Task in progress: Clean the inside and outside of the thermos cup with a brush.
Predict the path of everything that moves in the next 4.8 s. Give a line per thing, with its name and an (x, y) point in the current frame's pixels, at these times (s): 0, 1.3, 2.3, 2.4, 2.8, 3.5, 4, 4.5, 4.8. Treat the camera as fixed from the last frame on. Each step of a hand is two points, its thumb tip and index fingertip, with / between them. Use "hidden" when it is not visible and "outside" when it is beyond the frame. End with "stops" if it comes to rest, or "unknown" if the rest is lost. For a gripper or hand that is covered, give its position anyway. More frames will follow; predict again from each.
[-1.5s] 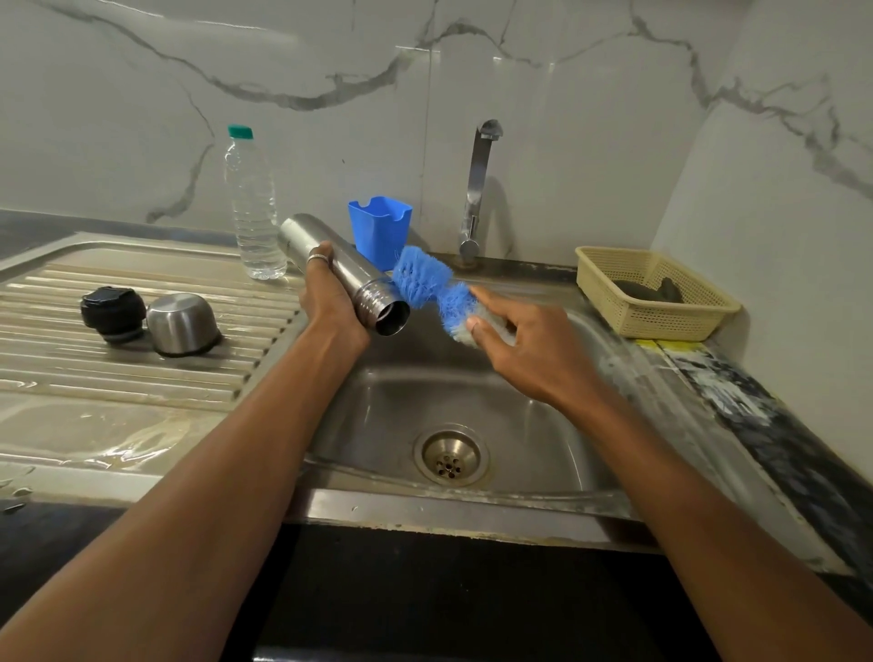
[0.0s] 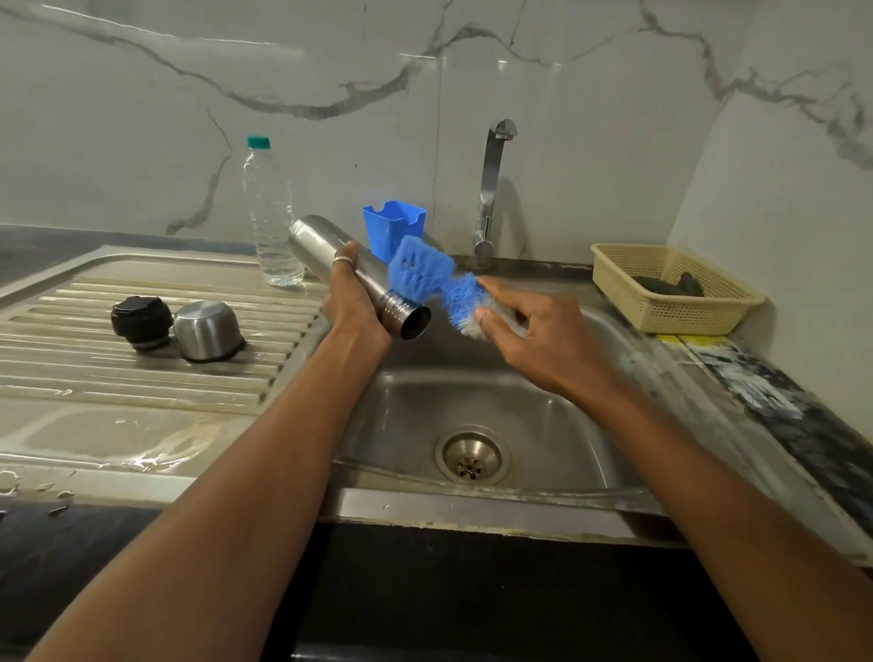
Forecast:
stainless steel thermos: (359, 273) (361, 273) (441, 303) (446, 302) (450, 309) (445, 304) (453, 310) (451, 318) (446, 316)
blue and white bottle brush: (482, 311) (486, 309) (524, 284) (508, 290) (537, 299) (537, 300) (568, 283) (520, 326) (538, 305)
left hand: (368, 246)/(375, 265) (343, 253)/(370, 258) (437, 257)/(459, 294) (448, 266)/(462, 302) (446, 275)/(468, 312) (458, 253)/(467, 293) (455, 250)/(480, 296) (463, 289)/(466, 295) (453, 278)/(468, 300)
right hand: (483, 310)/(483, 272) (489, 307)/(490, 267) (521, 287)/(525, 236) (507, 297)/(504, 245) (537, 308)/(530, 256) (537, 306)/(536, 254) (565, 290)/(569, 244) (528, 333)/(516, 281) (538, 313)/(535, 261)

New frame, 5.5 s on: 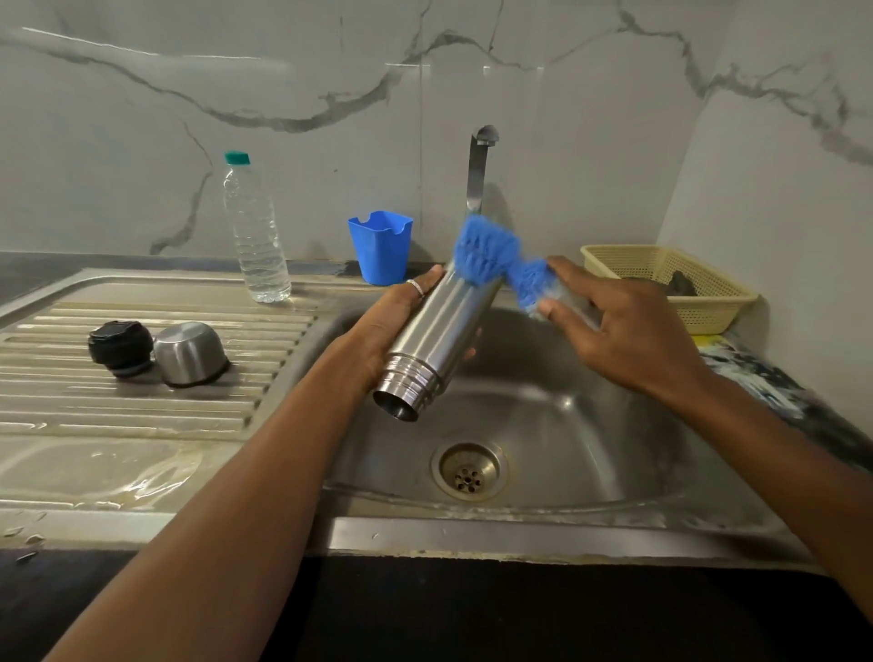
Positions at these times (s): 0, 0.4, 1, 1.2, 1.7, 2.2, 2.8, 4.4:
blue and white bottle brush: (551, 293) (556, 293) (523, 325) (549, 296) (564, 286) (542, 310) (528, 314) (558, 297)
left hand: (453, 272)/(462, 304) (436, 267)/(465, 306) (439, 290)/(458, 313) (450, 278)/(471, 312) (440, 273)/(474, 317) (454, 274)/(453, 311) (431, 278)/(447, 312) (448, 286)/(465, 323)
right hand: (547, 299)/(550, 251) (550, 297)/(555, 249) (526, 332)/(514, 280) (547, 304)/(549, 253) (557, 292)/(561, 244) (540, 312)/(536, 258) (528, 316)/(523, 264) (554, 301)/(556, 252)

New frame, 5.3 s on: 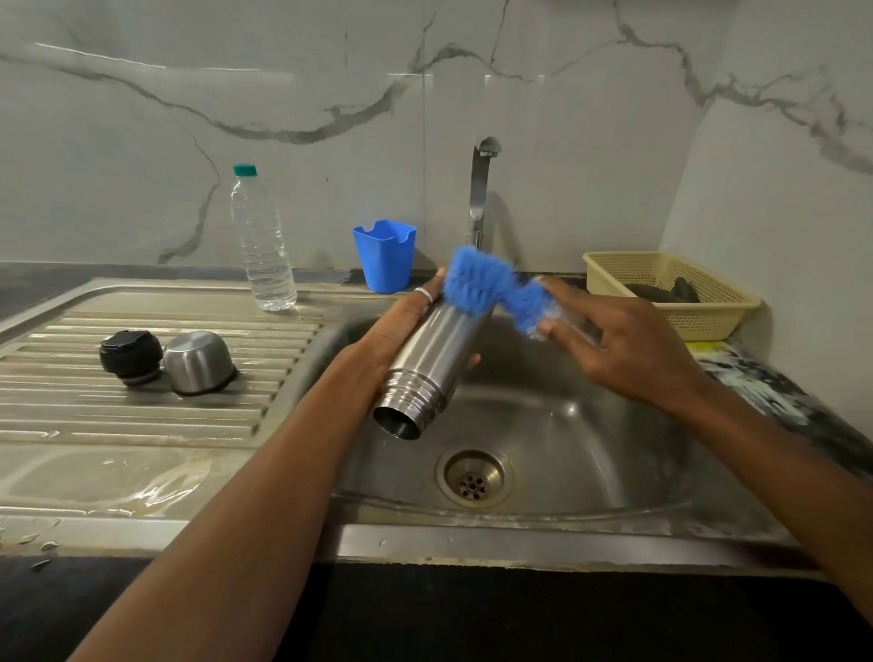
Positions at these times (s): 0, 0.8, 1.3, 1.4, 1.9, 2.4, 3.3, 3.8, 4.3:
stainless steel thermos: (438, 349) (436, 353) (433, 351) (437, 348) (443, 347) (423, 346) (409, 327) (426, 326) (437, 335)
blue and white bottle brush: (548, 315) (508, 348) (533, 328) (552, 317) (555, 306) (525, 327) (528, 300) (490, 281) (443, 216)
left hand: (458, 280)/(465, 318) (438, 299)/(442, 308) (437, 292)/(455, 322) (438, 279)/(461, 323) (448, 296)/(473, 327) (426, 279)/(446, 313) (369, 292)/(394, 304) (389, 300)/(392, 324) (411, 311)/(375, 323)
right hand: (546, 318)/(543, 268) (510, 354)/(495, 299) (529, 332)/(523, 282) (547, 320)/(546, 273) (552, 312)/(554, 267) (522, 334)/(518, 283) (512, 311)/(544, 269) (431, 291)/(492, 272) (444, 239)/(454, 200)

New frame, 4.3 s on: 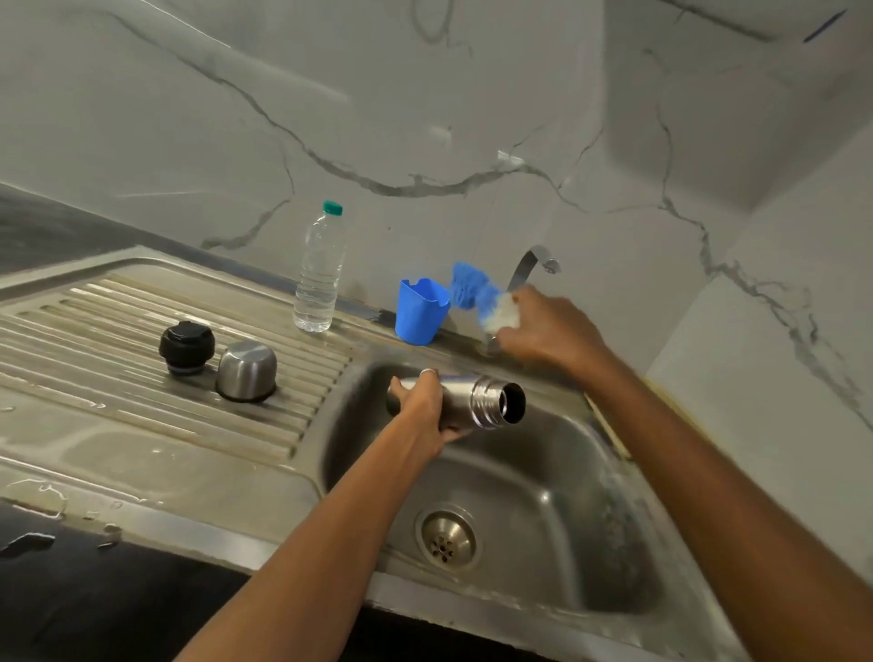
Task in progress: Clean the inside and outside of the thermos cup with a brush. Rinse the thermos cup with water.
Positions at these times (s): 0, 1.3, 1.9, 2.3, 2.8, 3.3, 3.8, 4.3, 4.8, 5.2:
stainless steel thermos: (457, 401) (444, 394) (449, 399) (445, 395) (445, 396) (445, 396) (479, 398) (509, 416) (501, 424) (492, 414)
blue and white bottle brush: (502, 313) (439, 278) (449, 271) stops
left hand: (443, 375)/(402, 373) (430, 374)/(389, 380) (430, 382)/(385, 391) (431, 384)/(409, 391) (430, 384)/(396, 389) (426, 383)/(383, 387) (460, 388)/(426, 394) (520, 360)/(521, 373) (522, 360)/(525, 404) (498, 355)/(500, 382)
right hand: (499, 332)/(511, 300) (444, 281)/(429, 256) (492, 339)/(508, 349) (489, 333)/(493, 333) (492, 350)/(492, 342) (474, 326)/(490, 361) (508, 395)/(517, 375) (534, 378)/(552, 371) (534, 367)/(545, 382) (499, 377)/(496, 382)

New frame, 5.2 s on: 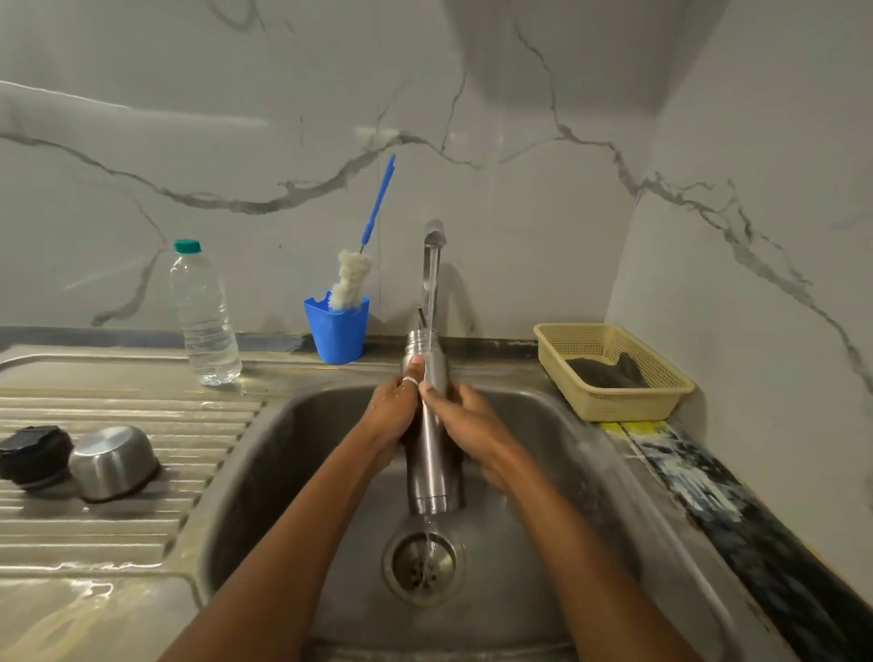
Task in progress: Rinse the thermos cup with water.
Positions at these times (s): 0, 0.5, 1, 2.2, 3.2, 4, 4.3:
stainless steel thermos: (430, 423) (426, 388) (421, 376) (463, 375) (416, 408) (416, 417) (412, 421)
left hand: (419, 356)/(436, 383) (443, 357)/(423, 371) (440, 355)/(423, 363) (416, 379)/(369, 368) (428, 388)/(410, 355) (432, 398)/(414, 363) (436, 404)/(415, 357)
right hand: (421, 382)/(429, 385) (405, 423)/(444, 373) (402, 433)/(440, 371) (487, 362)/(527, 357) (407, 371)/(417, 340) (411, 368)/(420, 353) (420, 358)/(448, 343)

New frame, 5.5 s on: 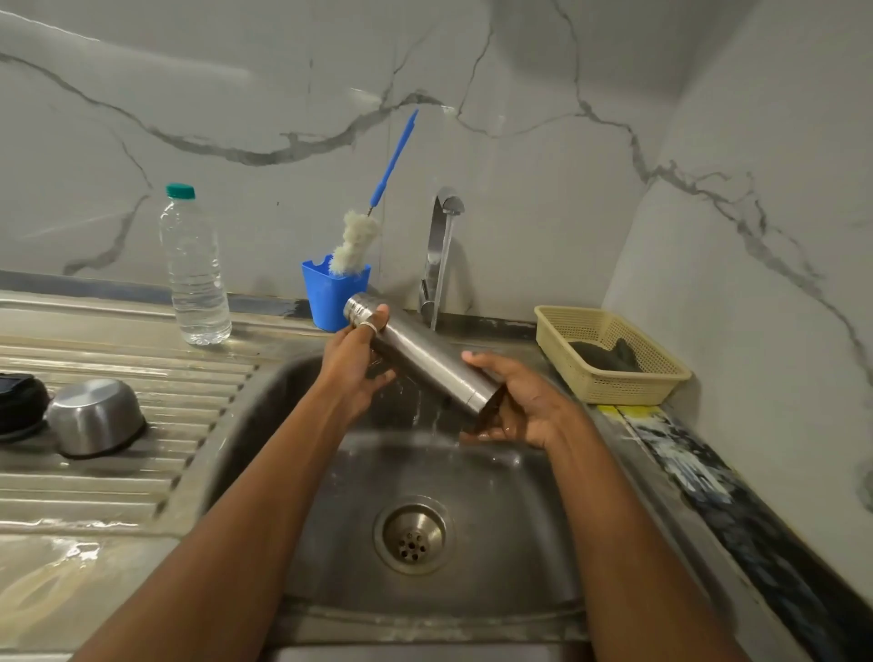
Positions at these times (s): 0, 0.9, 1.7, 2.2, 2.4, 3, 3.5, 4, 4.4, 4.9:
stainless steel thermos: (424, 356) (428, 415) (423, 423) (420, 419) (424, 397) (417, 436) (424, 435) (417, 401) (388, 393) (396, 360)
left hand: (389, 312)/(377, 320) (415, 316)/(425, 332) (369, 313)/(404, 346) (371, 313)/(400, 344) (373, 314)/(402, 348) (376, 315)/(402, 351) (379, 316)/(409, 352) (431, 416)/(432, 363) (401, 416)/(419, 360) (416, 388)/(435, 361)
right hand: (461, 366)/(461, 384) (394, 390)/(423, 362) (387, 379)/(420, 379) (383, 372)/(418, 375) (391, 367)/(424, 365) (385, 385)/(407, 389) (394, 390)/(412, 384) (416, 363)/(424, 373) (420, 372)/(429, 392) (432, 377)/(427, 391)

